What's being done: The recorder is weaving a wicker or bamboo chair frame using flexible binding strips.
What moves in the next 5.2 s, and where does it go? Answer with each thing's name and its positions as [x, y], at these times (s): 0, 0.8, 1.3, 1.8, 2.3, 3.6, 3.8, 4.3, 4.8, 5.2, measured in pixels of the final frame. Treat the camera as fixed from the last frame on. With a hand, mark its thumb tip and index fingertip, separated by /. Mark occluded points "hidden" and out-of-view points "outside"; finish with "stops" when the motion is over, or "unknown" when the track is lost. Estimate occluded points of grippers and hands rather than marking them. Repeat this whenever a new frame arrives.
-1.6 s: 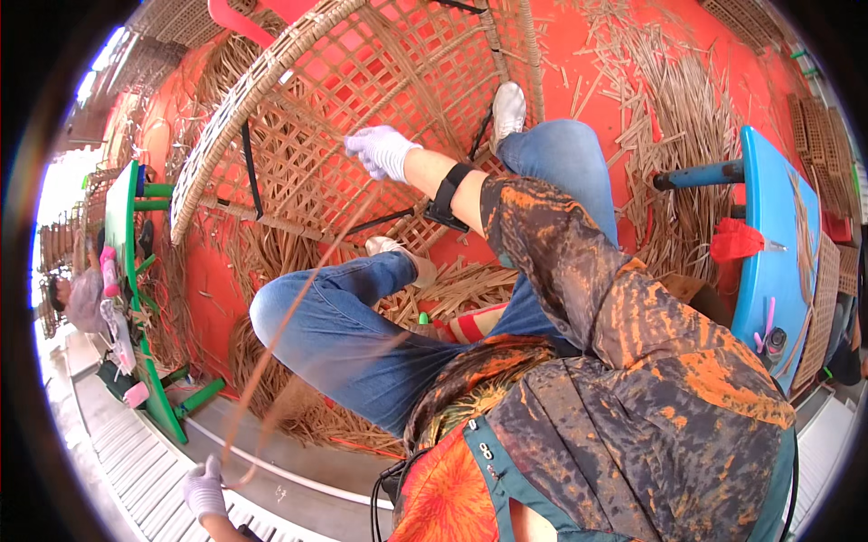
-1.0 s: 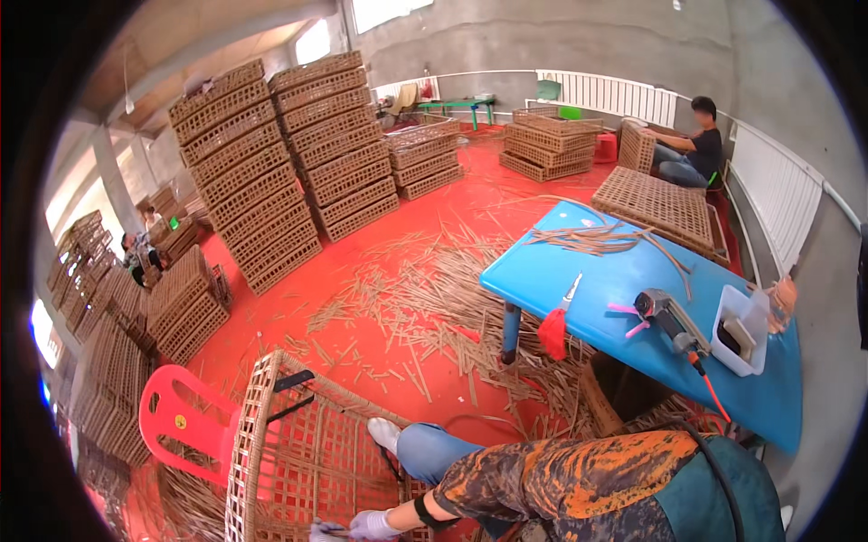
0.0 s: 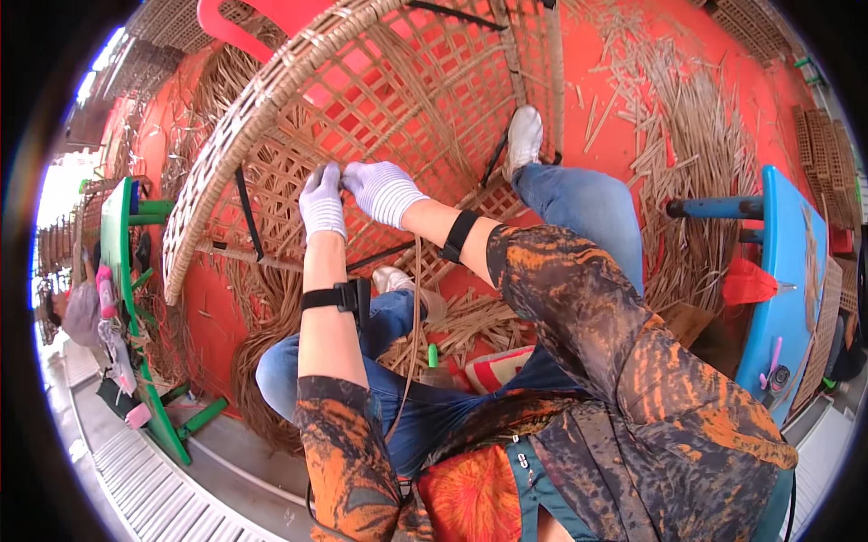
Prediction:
woven wicker chair frame: [373, 129] [380, 152] [377, 146] [399, 110] [380, 108] [381, 108] [385, 102] [379, 96] [377, 111] [365, 121]
long tan binding strip: [415, 318] [421, 309] [412, 287] [405, 288] hidden [443, 311] [443, 316] [408, 310] [368, 303] [346, 166]
left hand: [331, 168]/[334, 170] [325, 164]/[331, 155] [342, 168]/[336, 156] [340, 172]/[337, 168] [362, 231]/[350, 225] [344, 157]/[343, 154] [336, 183]/[337, 172] [352, 187]/[345, 190] [472, 453]/[470, 442] [316, 209]/[315, 200]
right hand: [348, 180]/[354, 183] [357, 182]/[359, 186] [357, 153]/[368, 154] [357, 161]/[363, 164] [320, 194]/[338, 197] [358, 145]/[366, 147] [343, 163]/[359, 169] [342, 170]/[355, 155] [359, 191]/[364, 196] [361, 163]/[366, 163]

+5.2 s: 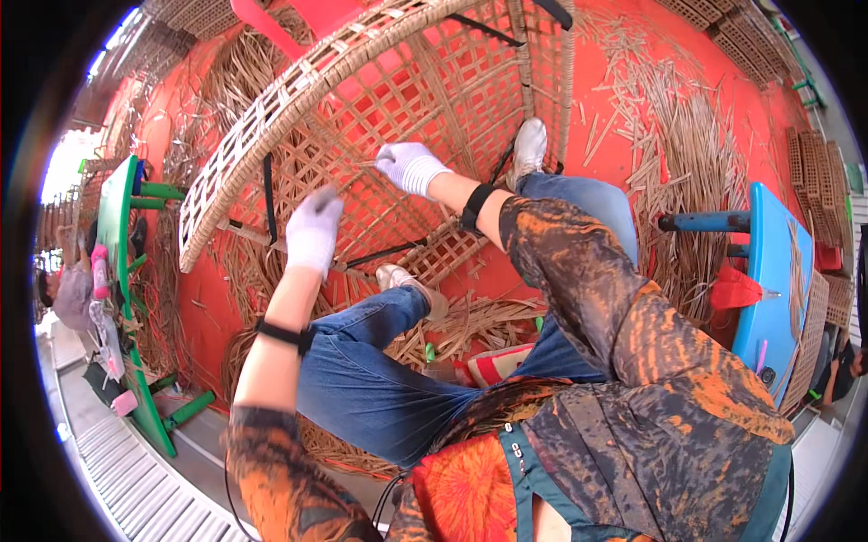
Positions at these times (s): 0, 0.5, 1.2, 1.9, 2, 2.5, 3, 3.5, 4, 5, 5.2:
woven wicker chair frame: [387, 122] [391, 130] [385, 140] [376, 148] [386, 142] [380, 145] [377, 148] [383, 149] [380, 154] [390, 147] [391, 146]
long tan binding strip: [364, 164] [365, 160] [364, 162] [348, 310] [356, 350] [493, 280] [363, 170] [372, 166] [412, 137] [386, 332] [377, 284]
left hand: [335, 201]/[333, 194] [368, 167]/[359, 166] [362, 168]/[348, 173] [393, 416]/[386, 414] [368, 262]/[369, 249] [368, 172]/[358, 176] [363, 176]/[358, 168] [362, 183]/[355, 172] [363, 182]/[356, 173] [378, 456]/[387, 459] [253, 343]/[259, 325]
right hand: [380, 162]/[383, 163] [376, 155]/[386, 153] [365, 147]/[378, 139] [374, 175]/[374, 175] [388, 169]/[390, 171] [380, 155]/[381, 151] [369, 162]/[380, 151] [381, 144]/[384, 136] [384, 204]/[384, 199] [370, 172]/[368, 173] [370, 182]/[371, 180]

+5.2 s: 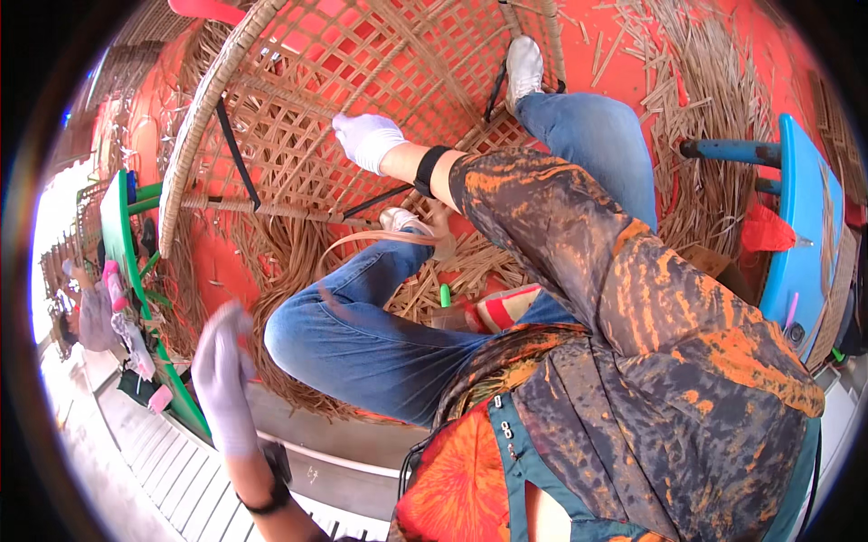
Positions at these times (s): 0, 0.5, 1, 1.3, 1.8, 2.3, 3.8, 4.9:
woven wicker chair frame: [359, 92] [352, 96] [347, 101] [349, 103] [347, 111] [353, 109] [347, 94] [348, 96]
long tan binding strip: [366, 237] [437, 230] [346, 127] [344, 137] [345, 142] [350, 134] [494, 234] [350, 147]
left hand: [226, 330]/[233, 309] [336, 148]/[329, 137] [350, 139]/[338, 130] [341, 149]/[340, 136] [334, 152]/[333, 140] [339, 148]/[341, 140] [426, 296]/[426, 291] [383, 173]/[373, 170]
right hand: [342, 134]/[345, 131] [351, 117]/[359, 117] [354, 120]/[364, 122] [345, 132]/[364, 134] [347, 136]/[370, 144] [356, 122]/[371, 125] [351, 126]/[354, 125] [354, 136]/[362, 135]

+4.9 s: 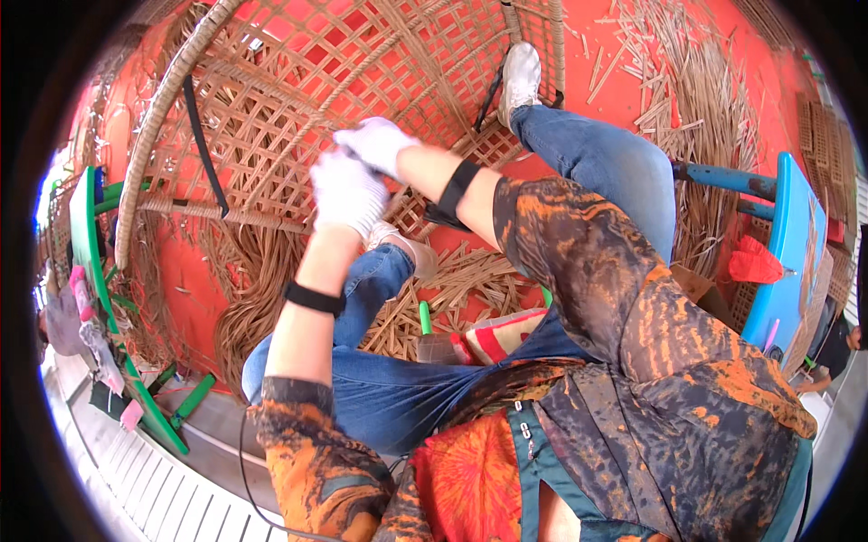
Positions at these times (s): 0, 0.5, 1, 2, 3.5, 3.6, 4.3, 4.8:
long tan binding strip: [342, 146] [345, 123] [348, 126] [363, 301] [375, 291] [379, 290] [384, 288] [448, 224]
left hand: [377, 176]/[366, 172] [337, 135]/[330, 131] [347, 131]/[345, 124] [330, 146]/[323, 140] [344, 153]/[345, 149] [355, 143]/[357, 140] [350, 148]/[347, 144] [478, 303]/[465, 303]
right hand: [345, 134]/[353, 134] [365, 110]/[370, 107] [360, 119]/[367, 118] [351, 127]/[354, 129] [359, 133]/[362, 133] [368, 131]/[372, 130] [360, 138]/[377, 134] [345, 146]/[359, 164]

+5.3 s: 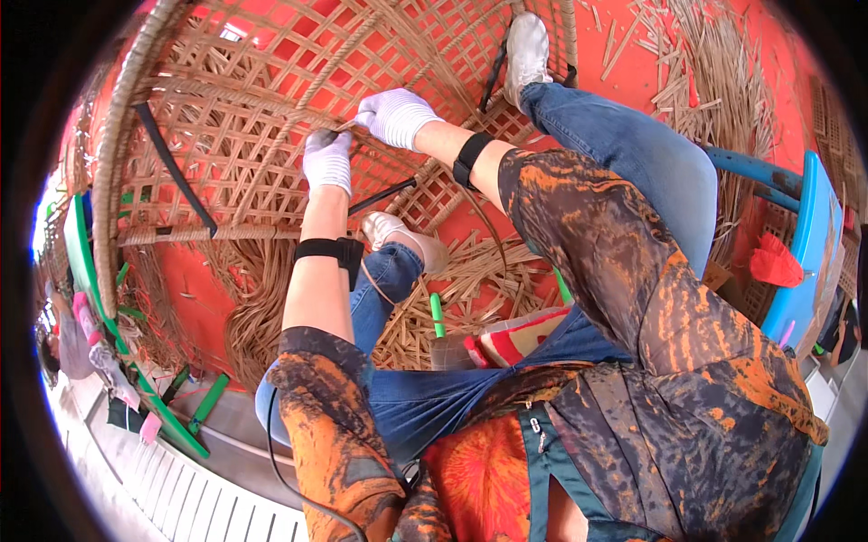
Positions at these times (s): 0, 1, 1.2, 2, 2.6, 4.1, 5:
woven wicker chair frame: [319, 95] [331, 88] [319, 94] [339, 85] [340, 82] [365, 28] [351, 48]
long tan binding strip: [486, 224] [433, 199] [429, 251] [423, 237] [441, 206] hidden [364, 142]
left hand: [346, 128]/[341, 128] [445, 246]/[438, 250] [352, 152]/[353, 152] [370, 129]/[366, 124] [482, 280]/[474, 283] [464, 239]/[458, 234] [367, 145]/[366, 143]
right hand: [361, 122]/[367, 119] [370, 124]/[375, 126] [363, 122]/[368, 121] [375, 119]/[386, 118] [365, 141]/[373, 144] [379, 147]/[383, 146] [375, 130]/[383, 131]

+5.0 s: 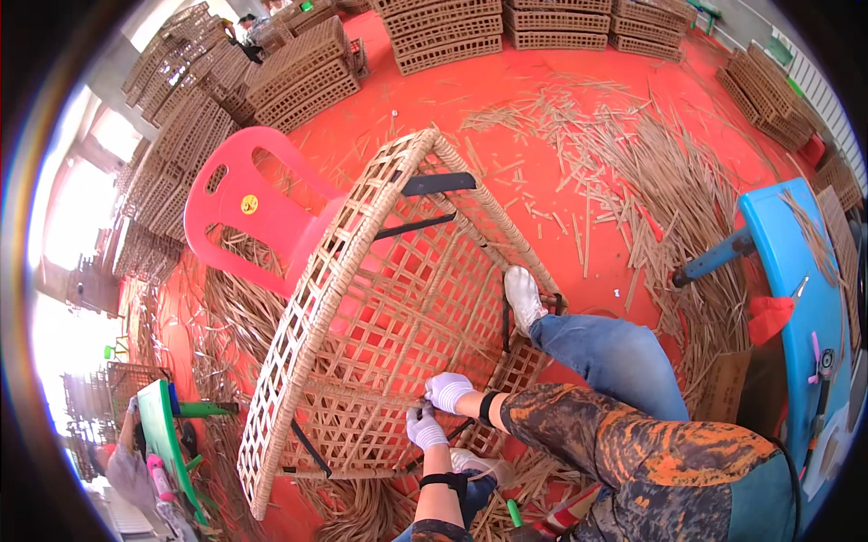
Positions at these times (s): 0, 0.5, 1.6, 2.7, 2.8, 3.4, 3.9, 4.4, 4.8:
woven wicker chair frame: [393, 332] [390, 354] [383, 378] stops
long tan binding strip: [423, 404] [422, 392] [469, 460] [423, 398] [451, 434] [421, 401] [432, 397] [447, 366] [447, 361]
right hand: [429, 394]/[435, 393] [423, 384]/[432, 381] [434, 387]/[438, 382] [429, 389]/[430, 381] [430, 388]/[432, 380] [428, 392]/[429, 384] [437, 380]/[437, 374] [443, 415]/[443, 410] [430, 407]/[435, 405]

